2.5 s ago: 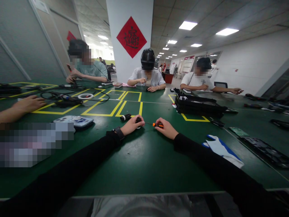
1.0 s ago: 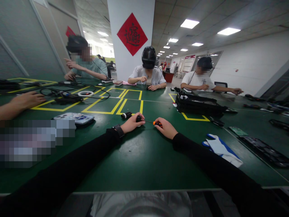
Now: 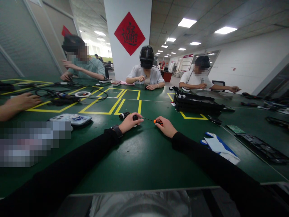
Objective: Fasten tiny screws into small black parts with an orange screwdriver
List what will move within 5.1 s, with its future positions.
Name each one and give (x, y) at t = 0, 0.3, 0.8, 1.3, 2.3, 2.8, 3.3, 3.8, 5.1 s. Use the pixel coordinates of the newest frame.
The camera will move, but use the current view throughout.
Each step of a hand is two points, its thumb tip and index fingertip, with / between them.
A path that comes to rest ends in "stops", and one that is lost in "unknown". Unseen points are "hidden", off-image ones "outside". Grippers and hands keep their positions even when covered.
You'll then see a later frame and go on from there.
orange and black screwdriver: (158, 122) (157, 122) (157, 123) (154, 129) stops
small black part with white ring: (135, 119) (135, 119) (135, 121) (148, 123) (187, 114) (213, 122) (219, 123) (221, 126) (221, 126)
left hand: (143, 120)/(142, 118) (144, 120)/(142, 120) (139, 116)/(139, 112) (148, 117)/(151, 116) (145, 124)/(147, 122) (147, 124)/(148, 123) (146, 123)/(144, 121) (147, 122)/(145, 122) (151, 121)/(150, 117)
right hand: (157, 124)/(156, 122) (156, 124)/(156, 122) (155, 125)/(156, 123) (145, 129)/(146, 113) (185, 118)/(186, 115) (212, 126)/(214, 123) (221, 125)/(223, 120) (159, 127)/(159, 121) (151, 124)/(150, 122)

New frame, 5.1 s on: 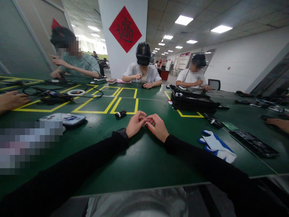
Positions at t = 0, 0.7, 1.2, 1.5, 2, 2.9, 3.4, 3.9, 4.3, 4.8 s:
small black part with white ring: (121, 115) (121, 115) (121, 115) (121, 115) (121, 115) (121, 112) (129, 112) (135, 115) stops
left hand: (148, 120)/(147, 116) (150, 122)/(152, 115) (155, 133)/(157, 127) (154, 133)/(156, 127) (154, 133)/(156, 127) (124, 114)/(122, 111) (134, 115)/(131, 110) (141, 117)/(138, 114) stops
right hand: (148, 123)/(147, 120) (158, 114)/(158, 114) (224, 122)/(224, 121) (223, 124)/(223, 123) (222, 125)/(222, 124) (223, 125)/(224, 123) (221, 125)/(221, 124) stops

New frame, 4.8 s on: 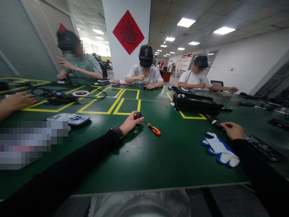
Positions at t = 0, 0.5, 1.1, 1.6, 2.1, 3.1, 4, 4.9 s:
orange and black screwdriver: (153, 128) (153, 128) (153, 128) (153, 128) (153, 122) (151, 121) (151, 121) (156, 123)
left hand: (143, 118)/(141, 115) (143, 118)/(141, 115) (143, 118)/(141, 114) (142, 116)/(142, 112) (142, 116)/(141, 111) (139, 112)/(138, 112) (138, 112)/(141, 113) (144, 116)/(144, 113)
right hand: (222, 125)/(223, 125) (223, 125)/(224, 125) (216, 124)/(218, 120) (154, 129)/(153, 124) (154, 124)/(151, 125) (87, 136)/(71, 133) (136, 119)/(135, 110) (156, 123)/(154, 125)

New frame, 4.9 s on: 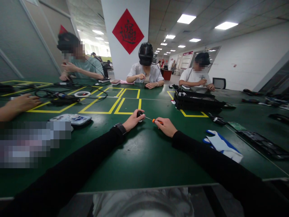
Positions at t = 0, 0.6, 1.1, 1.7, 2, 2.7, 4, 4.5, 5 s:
left hand: (145, 115)/(144, 112) (145, 116)/(144, 112) (144, 115)/(144, 113) (142, 111)/(143, 111) (139, 108)/(143, 108) (140, 108)/(142, 108) (140, 109)/(140, 109) (141, 111)/(141, 110) (143, 112)/(142, 110)
right hand: (156, 122)/(155, 124) (157, 121)/(155, 122) (156, 121)/(155, 123) (157, 118)/(155, 118) (160, 117)/(158, 116) (160, 117)/(158, 114) (157, 117)/(155, 115) stops

